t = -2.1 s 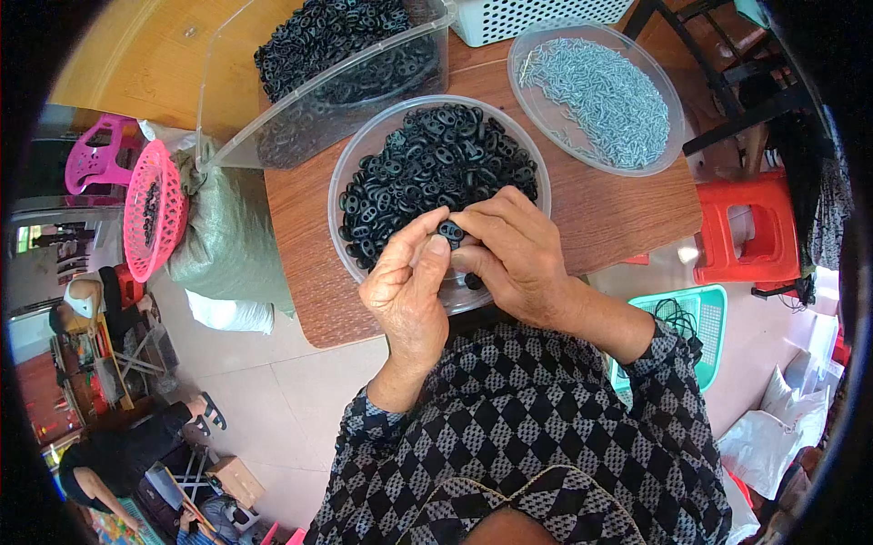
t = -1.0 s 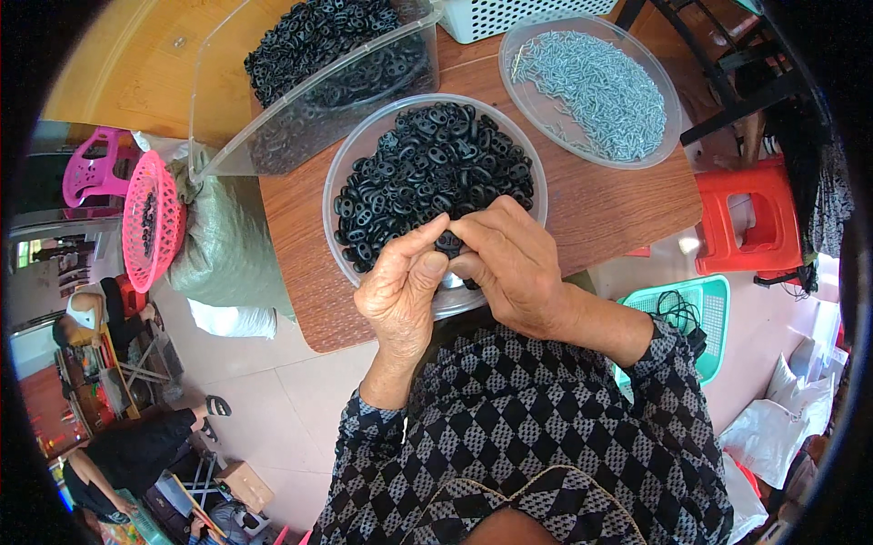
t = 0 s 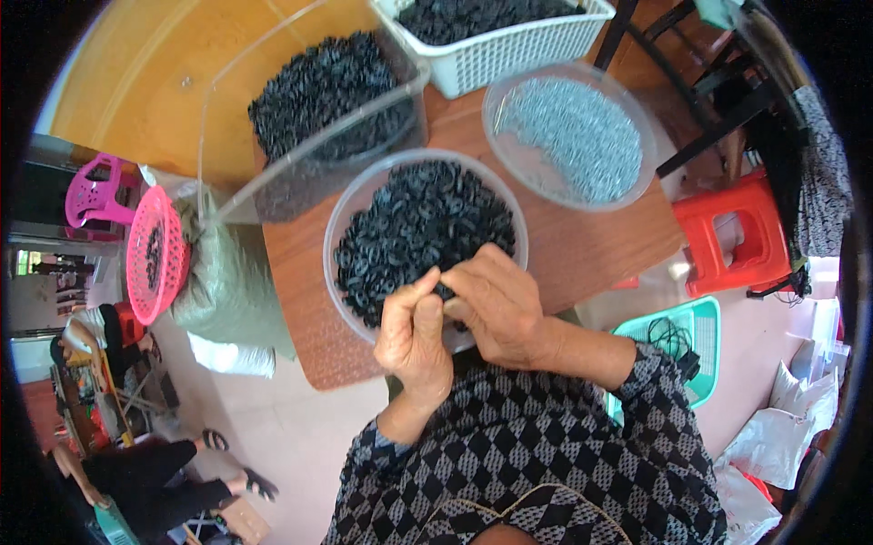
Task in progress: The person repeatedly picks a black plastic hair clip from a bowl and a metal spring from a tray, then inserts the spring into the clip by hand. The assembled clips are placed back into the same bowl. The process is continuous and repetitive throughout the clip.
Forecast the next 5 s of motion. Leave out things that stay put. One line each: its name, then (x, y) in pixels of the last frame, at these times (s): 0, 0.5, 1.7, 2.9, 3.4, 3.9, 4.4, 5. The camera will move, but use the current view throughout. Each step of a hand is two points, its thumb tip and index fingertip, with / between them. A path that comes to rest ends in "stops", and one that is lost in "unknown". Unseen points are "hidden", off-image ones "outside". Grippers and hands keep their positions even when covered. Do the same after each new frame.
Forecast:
black plastic clip: (443, 290) (474, 147) hidden hidden hidden hidden hidden hidden
left hand: (433, 299)/(429, 279) (401, 279)/(396, 255) (435, 283)/(439, 263) (428, 282)/(432, 286) (437, 287)/(435, 284) (443, 296)/(440, 280) (439, 287)/(436, 271) (455, 278)/(453, 260)
right hand: (454, 304)/(453, 280) (490, 152)/(488, 141) (547, 124)/(546, 116) (537, 165)/(535, 161) (527, 148)/(529, 146) (520, 160)/(518, 156) (526, 153)/(534, 154) (476, 268)/(480, 274)

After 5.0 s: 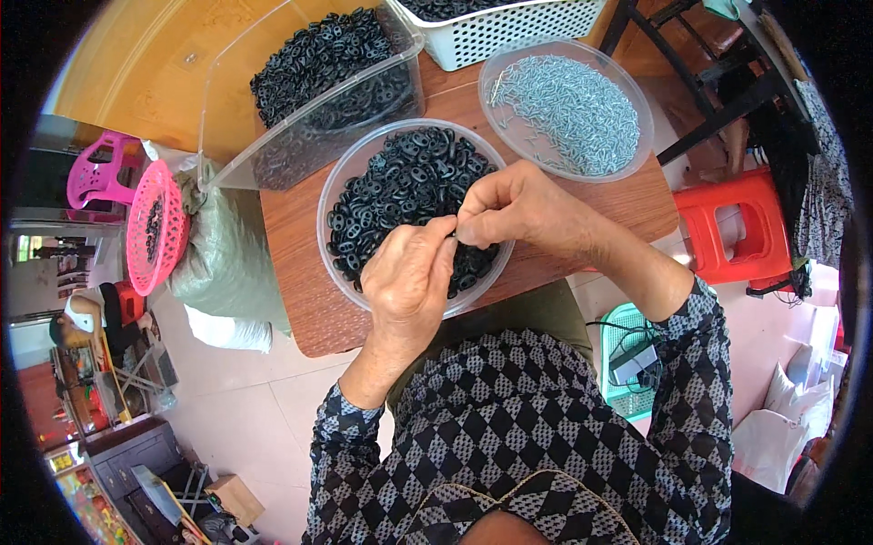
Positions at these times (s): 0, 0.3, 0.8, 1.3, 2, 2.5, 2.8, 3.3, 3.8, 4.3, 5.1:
black plastic clip: (430, 251) (429, 251) (428, 249) (420, 247) (424, 250) (422, 249) (396, 237) (386, 248) (381, 245) (396, 233) (389, 233)
small metal spring: (454, 233) (448, 242) (440, 233) (430, 246) (432, 248) (425, 248) (401, 240) (396, 247) (390, 245) hidden hidden
left hand: (447, 244)/(446, 224) (440, 250)/(440, 237) (424, 244)/(421, 226) (414, 241)/(419, 240) (421, 248)/(426, 244) (421, 249)/(427, 245) (396, 236)/(401, 230) (382, 248)/(382, 236) (379, 246)/(382, 235) (392, 233)/(398, 227) (384, 236)/(387, 229)
right hand: (468, 232)/(472, 239) (456, 238)/(461, 244) (453, 231)/(455, 238) (441, 249)/(446, 252) (442, 249)/(444, 254) (435, 251)/(451, 254) (414, 249)/(422, 243) (442, 268)/(442, 261) (427, 261)/(426, 253) (424, 225)/(423, 223) (415, 247)/(412, 231)

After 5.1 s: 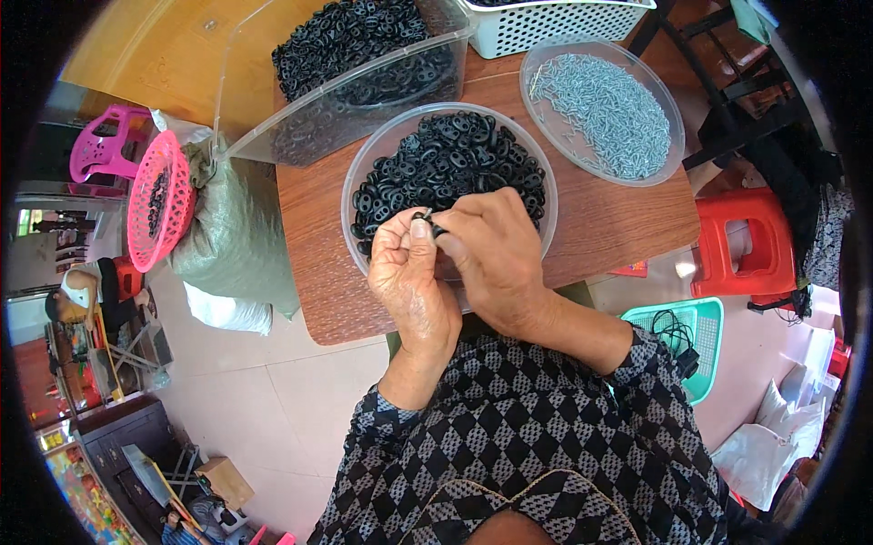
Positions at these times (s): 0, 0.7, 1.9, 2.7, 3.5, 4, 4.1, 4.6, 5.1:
black plastic clip: (421, 218) (451, 235) (452, 226) (458, 227) (465, 232) (464, 238) (465, 240) (469, 242) (468, 248)
black plastic clip insert: (436, 229) (461, 212) hidden hidden hidden hidden hidden hidden hidden
left hand: (416, 221)/(419, 214) (442, 234)/(438, 217) (448, 236)/(436, 212) (455, 235)/(452, 206) (457, 239)/(452, 215) (456, 245)/(451, 224) (453, 248)/(450, 225) (455, 258)/(450, 229) (456, 262)/(450, 233)
right hand: (450, 235)/(449, 218) (473, 201)/(466, 203) (470, 219)/(461, 217) (471, 232)/(467, 219) (474, 252)/(476, 223) (474, 256)/(476, 227) (473, 258)/(478, 227) (476, 258)/(481, 228) (474, 262)/(481, 234)

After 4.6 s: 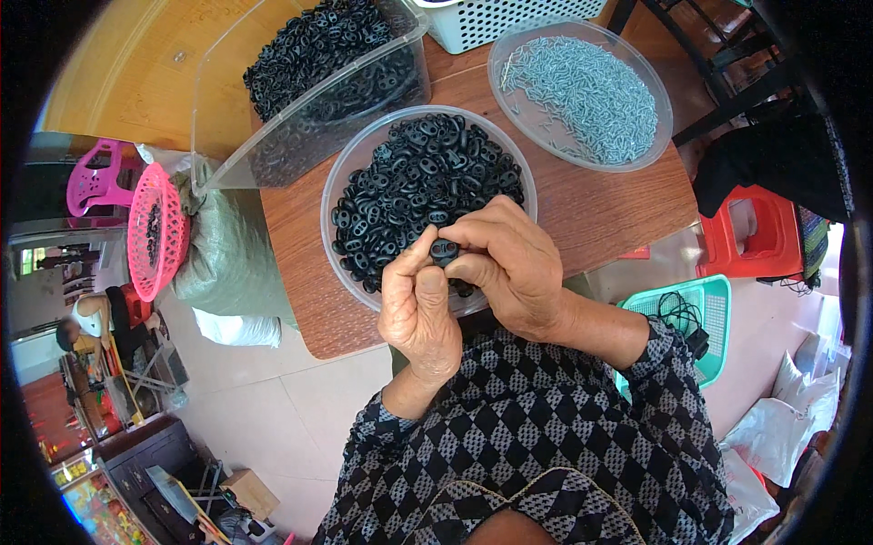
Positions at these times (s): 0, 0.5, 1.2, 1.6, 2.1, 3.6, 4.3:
left hand: (430, 268)/(425, 238) (432, 271)/(426, 242) (442, 265)/(432, 234) (442, 265)/(431, 234) (448, 260)/(431, 227) (440, 274)/(430, 247) (402, 258)/(397, 241)
right hand: (452, 267)/(453, 235) (450, 270)/(454, 242) (463, 247)/(456, 238) (462, 249)/(456, 240) (463, 266)/(460, 234) (452, 279)/(460, 248) (521, 70)/(520, 58)

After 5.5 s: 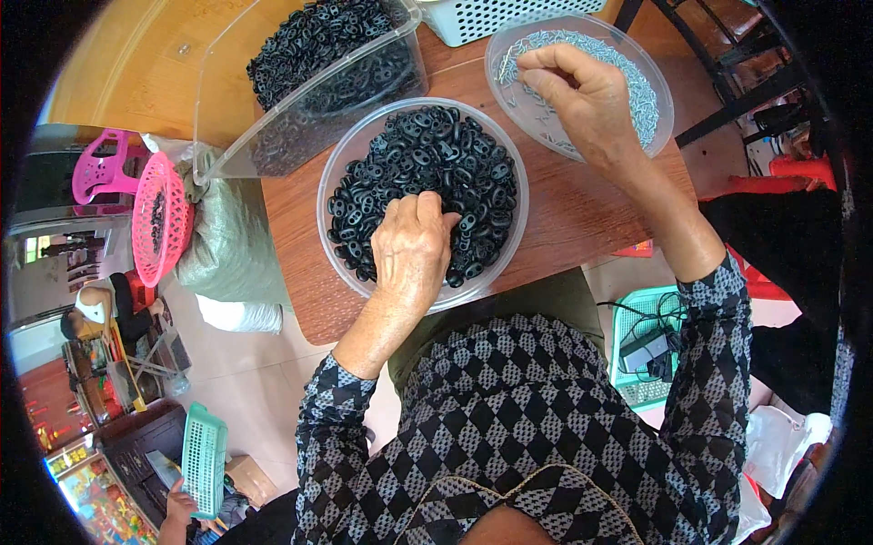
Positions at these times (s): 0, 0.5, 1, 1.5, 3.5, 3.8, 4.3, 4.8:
black plastic clip: hidden hidden (440, 220) (443, 227) (444, 245) stops
left hand: (443, 219)/(435, 209) (433, 217)/(422, 209) (440, 228)/(438, 205) (443, 241)/(433, 205) (440, 239)/(443, 237) stops
right hand: (531, 73)/(526, 64) (538, 111)/(532, 100) (483, 205)/(479, 196) (457, 231)/(456, 229) (530, 102)/(534, 103) (538, 90)/(536, 91) (539, 99)/(539, 99) (547, 115)/(547, 111)

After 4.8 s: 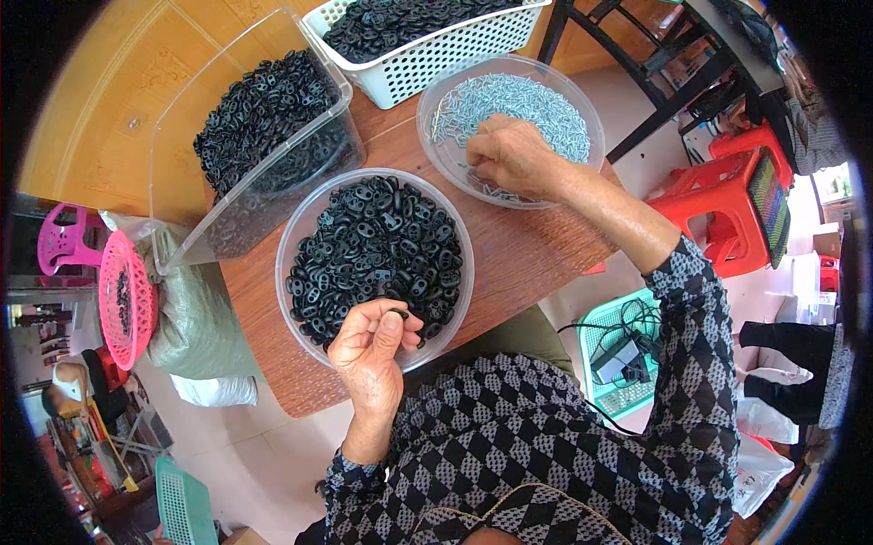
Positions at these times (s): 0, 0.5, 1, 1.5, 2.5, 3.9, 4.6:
black plastic clip: (399, 314) (399, 314) (399, 313) (399, 312) (398, 315) (383, 304) (384, 312)
small metal spring: hidden hidden hidden hidden hidden (404, 294) (388, 305)
right hand: (480, 165)/(480, 161) (473, 175)/(481, 173) (481, 169)/(486, 168) (479, 164)/(483, 165) (467, 173)/(470, 171) (415, 296)/(410, 288) (396, 302)/(392, 289)

